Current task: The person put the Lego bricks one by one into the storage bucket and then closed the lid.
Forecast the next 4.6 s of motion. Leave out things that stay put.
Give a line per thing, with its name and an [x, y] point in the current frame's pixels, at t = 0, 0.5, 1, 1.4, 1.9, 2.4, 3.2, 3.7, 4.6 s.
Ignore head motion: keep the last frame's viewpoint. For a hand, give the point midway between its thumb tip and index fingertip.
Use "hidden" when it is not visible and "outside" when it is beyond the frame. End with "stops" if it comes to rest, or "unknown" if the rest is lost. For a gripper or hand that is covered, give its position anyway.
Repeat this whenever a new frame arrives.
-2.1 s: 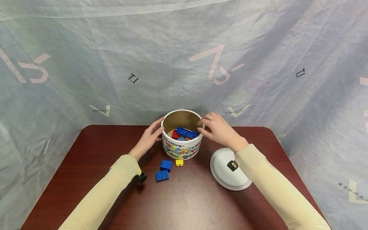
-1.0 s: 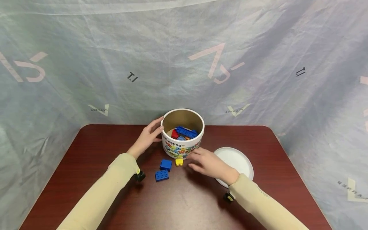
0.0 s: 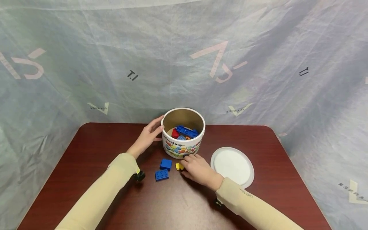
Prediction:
small yellow Lego brick: [179, 167] [179, 170] [179, 171] [182, 170] [188, 152] [192, 132] [185, 126] [184, 127] hidden
right hand: [182, 169] [182, 173] [183, 173] [185, 172] [190, 154] [194, 134] [186, 128] stops

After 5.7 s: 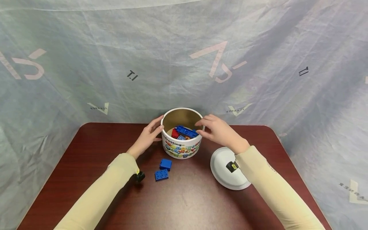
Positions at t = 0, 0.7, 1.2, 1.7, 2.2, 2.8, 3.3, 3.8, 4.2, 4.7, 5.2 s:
tall blue Lego brick: [166, 164] [166, 164] [166, 164] [166, 164] [165, 165] [169, 166] [178, 169] [183, 155] [186, 140] [187, 128] [184, 127]
right hand: [196, 131] [179, 156] [173, 167] [172, 166] [170, 166] [173, 167] [183, 170] [188, 157] [192, 141] [192, 128] [189, 127]

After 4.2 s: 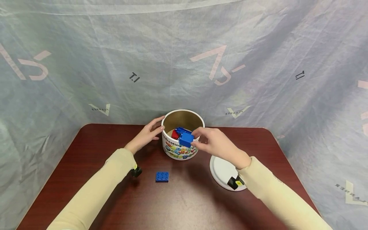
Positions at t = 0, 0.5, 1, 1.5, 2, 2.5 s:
tall blue Lego brick: [186, 140] [187, 129] [184, 128] [182, 129] hidden hidden
right hand: [192, 141] [192, 129] [189, 128] [186, 129] [187, 129] [189, 132]

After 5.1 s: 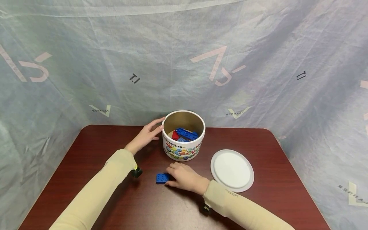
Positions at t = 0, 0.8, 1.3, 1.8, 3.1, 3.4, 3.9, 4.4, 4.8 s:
flat blue six-stud Lego brick: [163, 178] [175, 178] [182, 168] [184, 152] [182, 130] [181, 132] [181, 133] hidden hidden
right hand: [168, 181] [180, 178] [186, 169] [188, 153] [185, 130] [184, 132] [181, 132] [187, 131] [198, 131]

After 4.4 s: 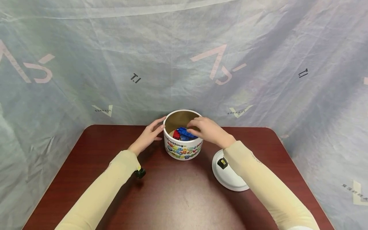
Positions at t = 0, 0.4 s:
right hand: [187, 130] [199, 130]

